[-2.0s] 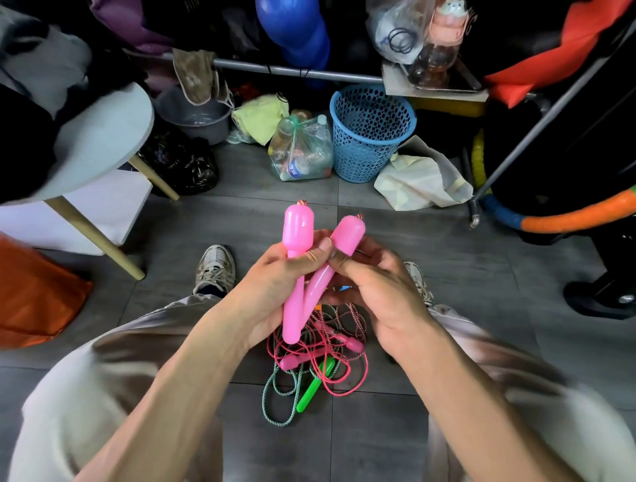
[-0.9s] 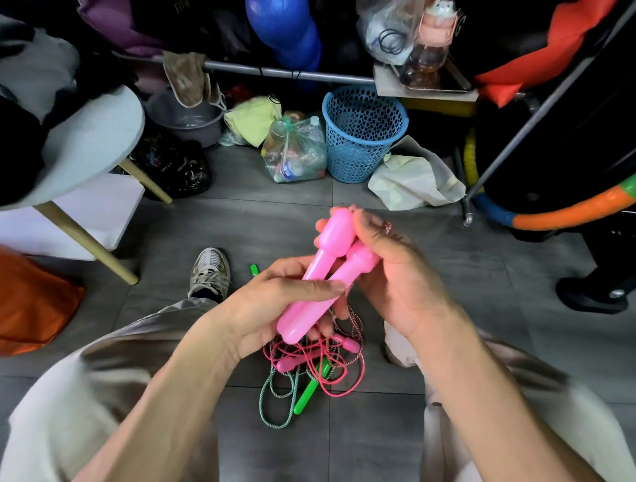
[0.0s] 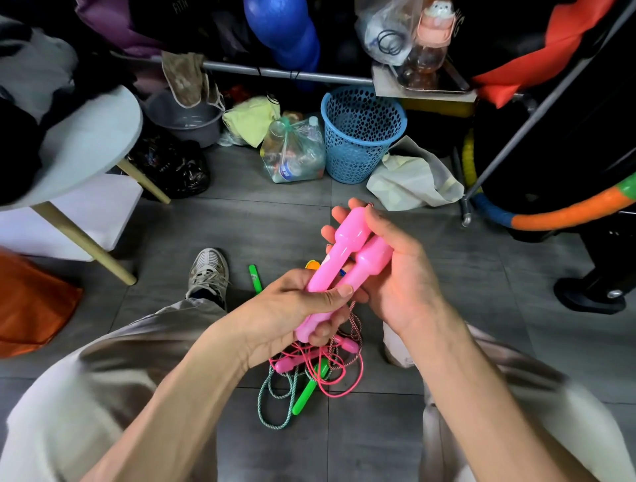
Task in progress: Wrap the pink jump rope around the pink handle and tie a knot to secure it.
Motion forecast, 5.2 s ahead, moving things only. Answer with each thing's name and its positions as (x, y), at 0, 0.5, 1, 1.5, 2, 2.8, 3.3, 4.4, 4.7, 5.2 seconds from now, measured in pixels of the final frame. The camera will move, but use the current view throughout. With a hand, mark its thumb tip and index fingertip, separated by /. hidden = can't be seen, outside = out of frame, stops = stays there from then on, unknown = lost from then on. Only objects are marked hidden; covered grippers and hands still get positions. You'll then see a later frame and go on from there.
pink-handled jump rope with red-and-white striped cord: (340, 272) (346, 265) (335, 258) (308, 236) (314, 281) (339, 322) (328, 272) (303, 242) (304, 259) (338, 310)
left hand: (354, 298)/(362, 307) (356, 294)/(350, 310) (343, 280)/(356, 291) (320, 250)/(334, 259) (306, 297)/(311, 267) (339, 345)/(350, 347) (324, 298)/(329, 243) (301, 261)/(312, 228) (300, 273)/(298, 232) (330, 324)/(336, 314)
right hand: (367, 214)/(347, 204) (378, 199)/(352, 204) (394, 210)/(399, 226) (346, 235)/(331, 230) (337, 285)/(341, 298) (345, 280)/(327, 280) (361, 241)/(325, 239) (314, 255)/(307, 269) (320, 266)/(315, 271) (327, 289)/(347, 280)

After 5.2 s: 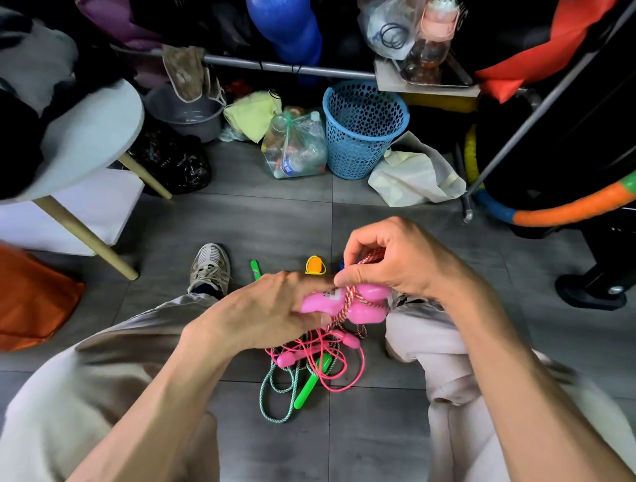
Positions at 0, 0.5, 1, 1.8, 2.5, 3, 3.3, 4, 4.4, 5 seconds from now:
pink-handled jump rope with red-and-white striped cord: (342, 303) (347, 290) (322, 237) (341, 253) (338, 247) (322, 240) (340, 240) (299, 216) (293, 212) (324, 233)
left hand: (333, 318)/(340, 308) (342, 314)/(343, 302) (322, 259)/(308, 276) (346, 283)/(360, 293) (329, 241)/(348, 278) (320, 241)/(333, 269) (336, 259)/(354, 279) (299, 230)/(305, 250) (295, 232)/(286, 254) (319, 257)/(302, 252)
right hand: (331, 282)/(350, 274) (342, 233)/(347, 247) (358, 187)/(329, 236) (360, 208)/(328, 218) (366, 206)/(327, 231) (350, 195)/(324, 249) (368, 193)/(328, 249) (332, 236)/(344, 260) (340, 238)/(342, 262) (355, 240)/(363, 271)

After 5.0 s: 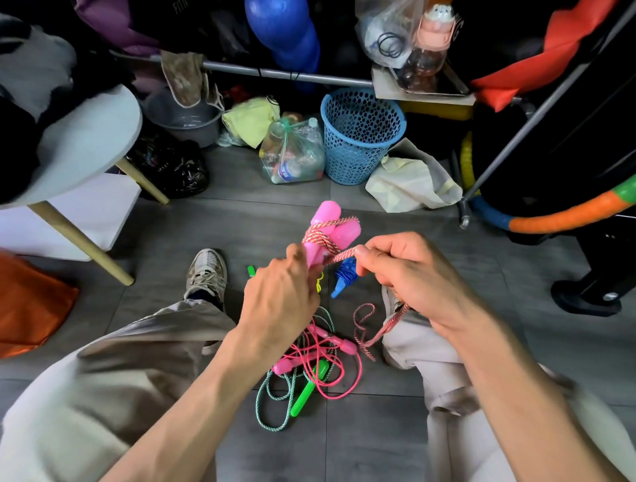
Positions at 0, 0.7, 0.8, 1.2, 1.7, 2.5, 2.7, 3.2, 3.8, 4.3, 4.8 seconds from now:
pink-handled jump rope with red-and-white striped cord: (322, 241) (388, 301) (384, 289) (331, 229) (335, 242) (346, 229) (339, 231) (332, 233) (338, 282) (374, 316) (378, 285)
left hand: (317, 264)/(300, 259) (373, 322)/(350, 311) (361, 303)/(335, 298) (321, 257)/(302, 258) (341, 265)/(336, 282) (338, 255)/(339, 286) (334, 261)/(316, 278) (328, 258)/(309, 271) (339, 301)/(321, 297) (354, 327)/(348, 312) (354, 304)/(336, 296)
right hand: (353, 249)/(361, 280) (368, 256)/(382, 276) (376, 254)/(377, 255) (349, 246)/(349, 249) (353, 231)/(339, 245) (361, 223)/(363, 248) (350, 242)/(352, 256) (347, 249)/(349, 264) (335, 300)/(354, 300) (339, 309)/(372, 292) (357, 272)/(368, 261)

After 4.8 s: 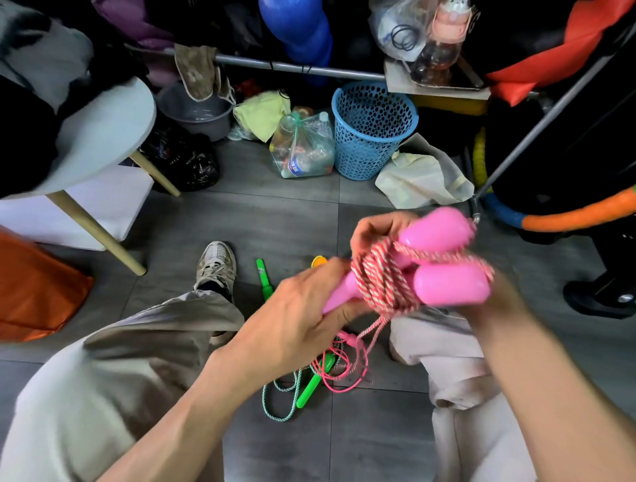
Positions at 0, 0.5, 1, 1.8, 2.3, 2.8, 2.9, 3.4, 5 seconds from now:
pink-handled jump rope with red-and-white striped cord: (388, 276) (335, 210) (350, 223) (354, 222) (330, 221) (331, 215) (336, 214) (358, 282) (319, 236)
left hand: (364, 294)/(346, 286) (329, 238)/(309, 242) (340, 256)/(321, 261) (345, 260)/(346, 287) (324, 250)/(307, 254) (317, 249)/(300, 246) (322, 249)/(304, 247) (343, 290)/(337, 279) (308, 260)/(292, 253)
right hand: (367, 263)/(378, 252) (345, 234)/(346, 244) (356, 212)/(357, 244) (374, 203)/(355, 248) (340, 248)/(340, 272) (347, 246)/(364, 271) (351, 247)/(370, 273) (349, 273)/(369, 280) (342, 261)/(346, 271)

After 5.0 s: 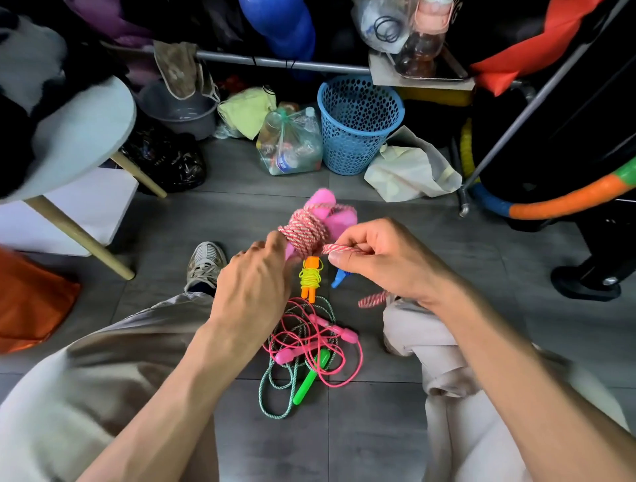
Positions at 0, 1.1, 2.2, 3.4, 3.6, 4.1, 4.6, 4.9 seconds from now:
pink-handled jump rope with red-and-white striped cord: (306, 233) (340, 232) (276, 192) (299, 204) (296, 208) (353, 270) (349, 259) (343, 253)
left hand: (297, 257)/(280, 250) (326, 261)/(314, 267) (272, 217)/(275, 235) (295, 228)/(280, 234) (294, 235)/(274, 238) (340, 291)/(323, 280) (326, 289)/(316, 279) (323, 276)/(311, 276)
right hand: (330, 257)/(335, 266) (340, 234)/(351, 235) (337, 247)/(353, 246) (374, 198)/(361, 194) (345, 239)/(320, 222) (354, 236)/(333, 227) (341, 203)/(347, 225) (341, 197)/(348, 222)

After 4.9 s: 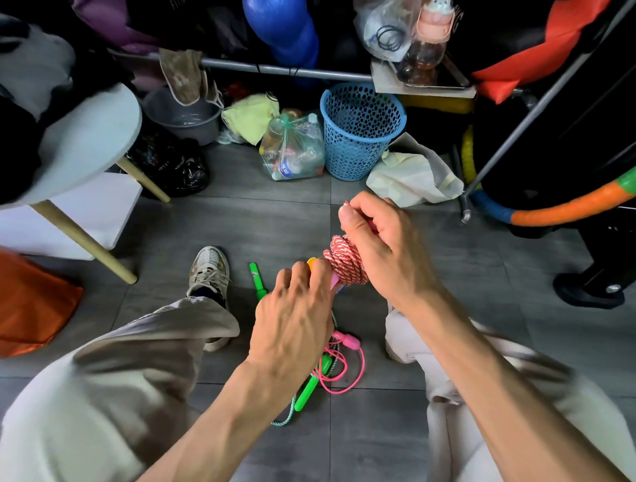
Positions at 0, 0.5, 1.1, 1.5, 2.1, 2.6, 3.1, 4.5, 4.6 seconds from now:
pink-handled jump rope with red-and-white striped cord: (347, 259) (365, 273) (305, 408) (320, 438) (322, 457) stops
left hand: (326, 283)/(315, 282) (316, 332)/(326, 310) (272, 445)/(288, 448) (290, 477)/outside (307, 462)/(315, 452) (313, 459)/(314, 450) (300, 448)/(305, 449) (311, 443)/(317, 439) (314, 443)/(317, 441)
right hand: (346, 205)/(351, 229) (396, 196)/(391, 236) (350, 333)/(345, 376) (334, 367)/(327, 408) (332, 403)/(325, 408) (329, 410)/(338, 398) (327, 421)/(311, 419) (335, 427)/(325, 425) (335, 429)/(326, 424)

